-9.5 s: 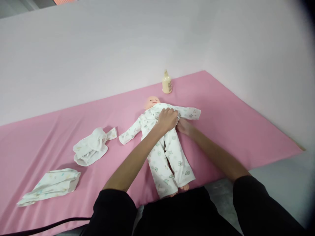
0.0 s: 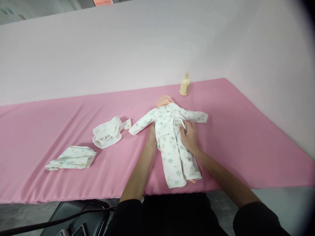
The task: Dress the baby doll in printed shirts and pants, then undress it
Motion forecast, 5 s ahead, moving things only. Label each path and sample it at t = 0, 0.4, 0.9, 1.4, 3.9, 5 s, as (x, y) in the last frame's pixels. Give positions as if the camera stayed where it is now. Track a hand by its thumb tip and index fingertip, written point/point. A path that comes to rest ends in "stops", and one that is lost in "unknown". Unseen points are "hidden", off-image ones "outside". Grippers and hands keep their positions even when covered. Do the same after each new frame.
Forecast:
baby doll: (165, 101) (164, 102) (164, 102) (164, 102) (159, 103) (162, 101)
white printed baby shirt: (169, 117) (169, 118) (168, 121) (168, 121) (168, 127) (168, 125)
left hand: (165, 122)/(166, 119) (170, 134)/(160, 123) (164, 137)/(165, 137) (167, 140)/(169, 140) (162, 113)/(163, 113) (160, 112)/(161, 111)
right hand: (181, 126)/(181, 121) (183, 124)/(179, 123) (180, 138)/(175, 138) (178, 140)/(174, 139) (163, 110)/(165, 109) (173, 106)/(175, 107)

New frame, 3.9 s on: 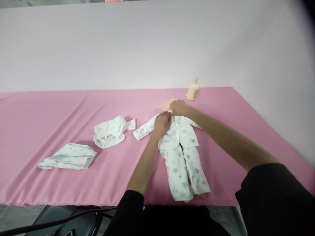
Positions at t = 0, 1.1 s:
right hand: (172, 112)/(173, 112) (183, 110)/(184, 111)

